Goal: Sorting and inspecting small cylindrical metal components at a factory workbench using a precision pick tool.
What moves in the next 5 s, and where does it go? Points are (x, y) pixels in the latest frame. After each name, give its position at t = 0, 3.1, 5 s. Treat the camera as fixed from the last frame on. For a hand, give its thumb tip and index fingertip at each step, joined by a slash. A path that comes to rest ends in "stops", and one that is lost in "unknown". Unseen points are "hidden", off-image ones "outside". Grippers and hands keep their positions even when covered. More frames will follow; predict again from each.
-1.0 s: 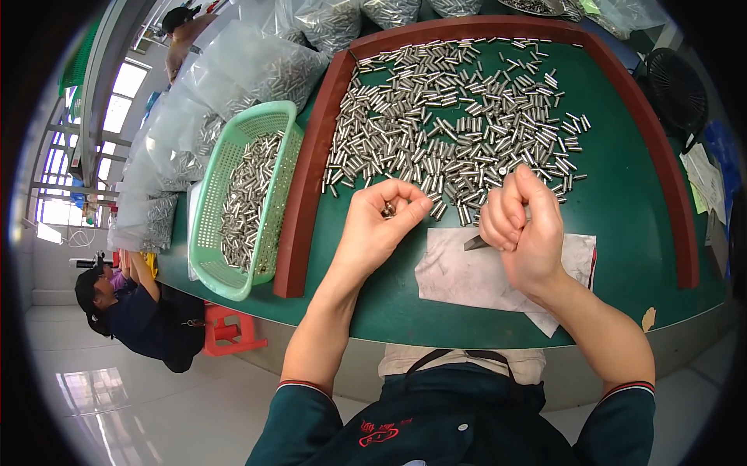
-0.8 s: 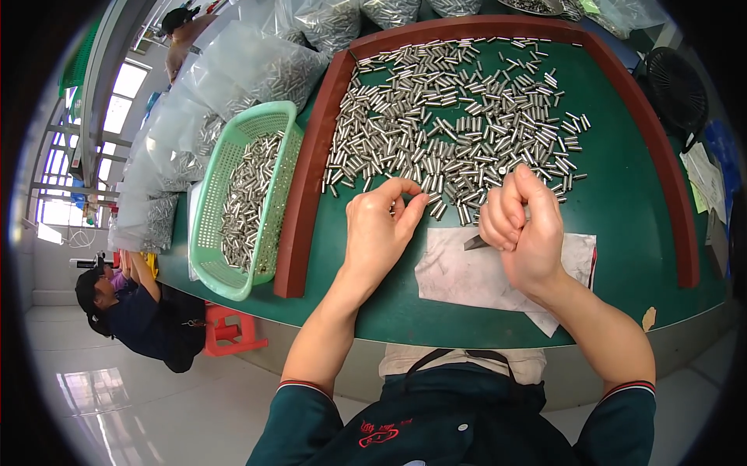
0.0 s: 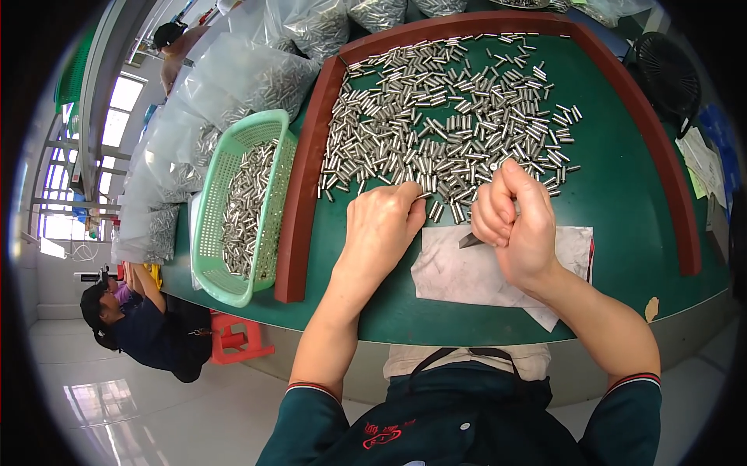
left hand: (416, 202)/(409, 202) (380, 178)/(411, 190) (408, 196)/(407, 187)

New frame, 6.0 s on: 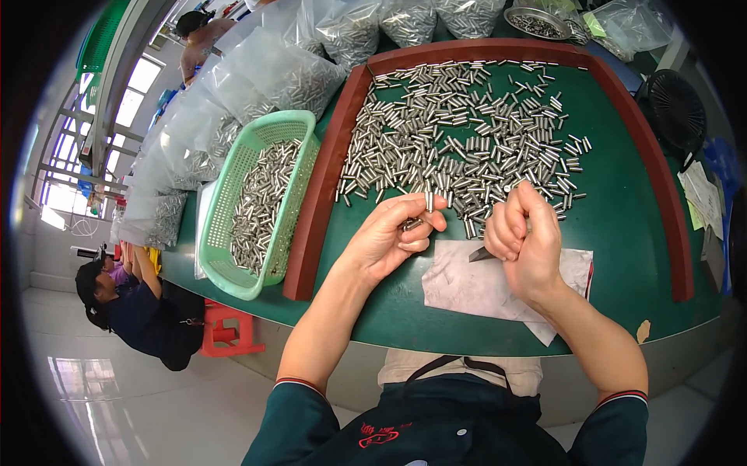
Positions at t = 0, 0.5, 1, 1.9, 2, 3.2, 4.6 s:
handful of small steel pins: (410, 224) (408, 223) (405, 219) hidden hidden (415, 197) hidden
small steel pin: hidden hidden hidden hidden hidden (429, 197) (468, 259)
left hand: (419, 202)/(438, 206) (414, 196)/(439, 207) (403, 186)/(427, 202) (402, 187)/(399, 183) (412, 196)/(409, 190) (424, 205)/(419, 185) (455, 263)/(451, 260)

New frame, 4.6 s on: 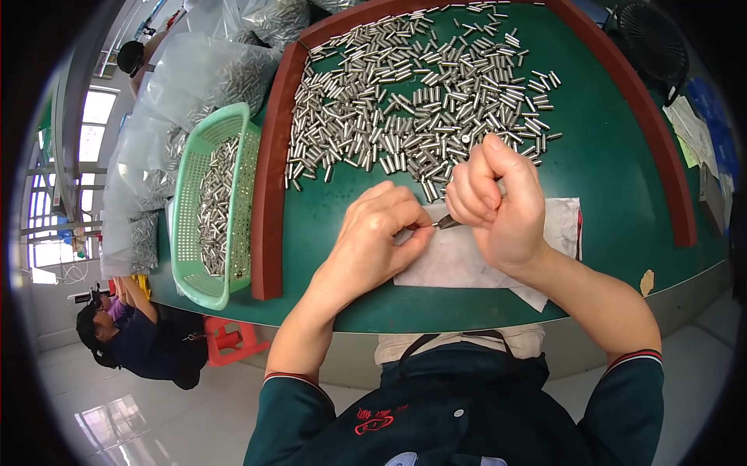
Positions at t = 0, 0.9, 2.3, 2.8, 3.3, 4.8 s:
small steel pin: hidden hidden hidden (397, 178) (394, 178) (426, 227)
left hand: (420, 231)/(414, 229) (419, 232)/(414, 229) (371, 176)/(383, 159) (387, 189)/(387, 175) (382, 191)/(384, 181) (411, 236)/(416, 224)
right hand: (489, 136)/(496, 199) (470, 159)/(480, 223) (486, 140)/(496, 201) (485, 136)/(494, 197) unknown

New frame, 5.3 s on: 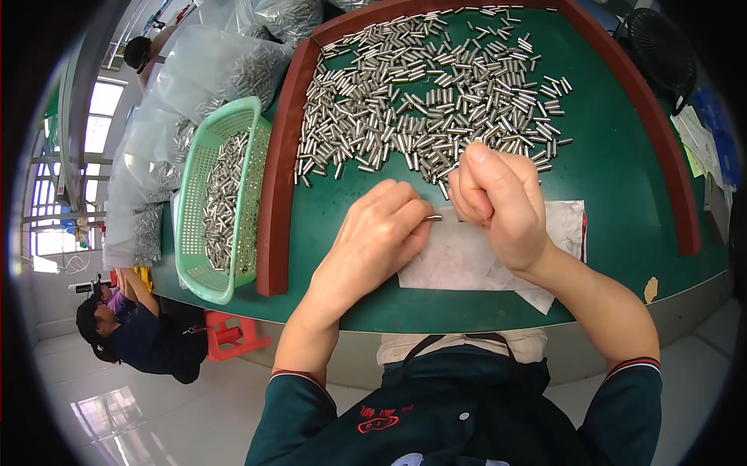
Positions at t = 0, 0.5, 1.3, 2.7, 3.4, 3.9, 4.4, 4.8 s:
dark metal pick tool: (460, 218) (464, 216) hidden (465, 216) (465, 228) (461, 236) stops
small steel pin: (432, 218) (437, 216) (411, 177) (417, 188) (436, 235) stops
left hand: (419, 226)/(421, 217) (423, 222)/(429, 211) (411, 185)/(416, 177) (418, 193)/(428, 198) (434, 247)/(428, 231) (434, 247)/(424, 238) stops
right hand: (469, 152)/(483, 212) (478, 139)/(491, 202) unknown

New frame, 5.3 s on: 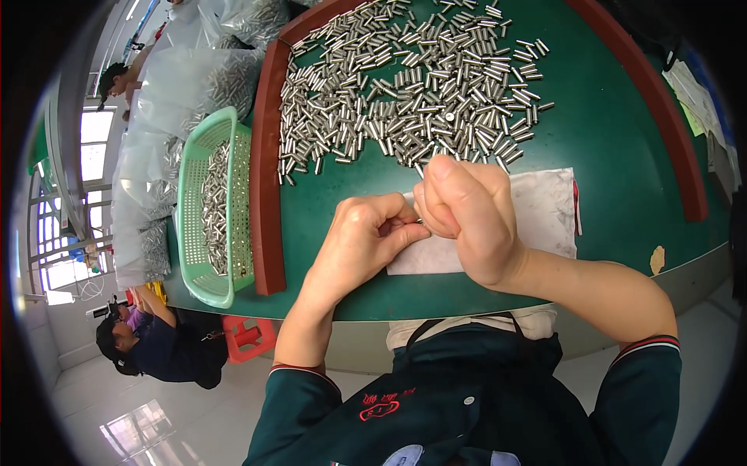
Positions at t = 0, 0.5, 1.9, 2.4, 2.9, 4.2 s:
right hand: (433, 168)/(440, 220) (460, 137)/(478, 198) (462, 126)/(479, 197) (463, 124)/(484, 192) (457, 128)/(483, 190) (445, 134)/(473, 195)

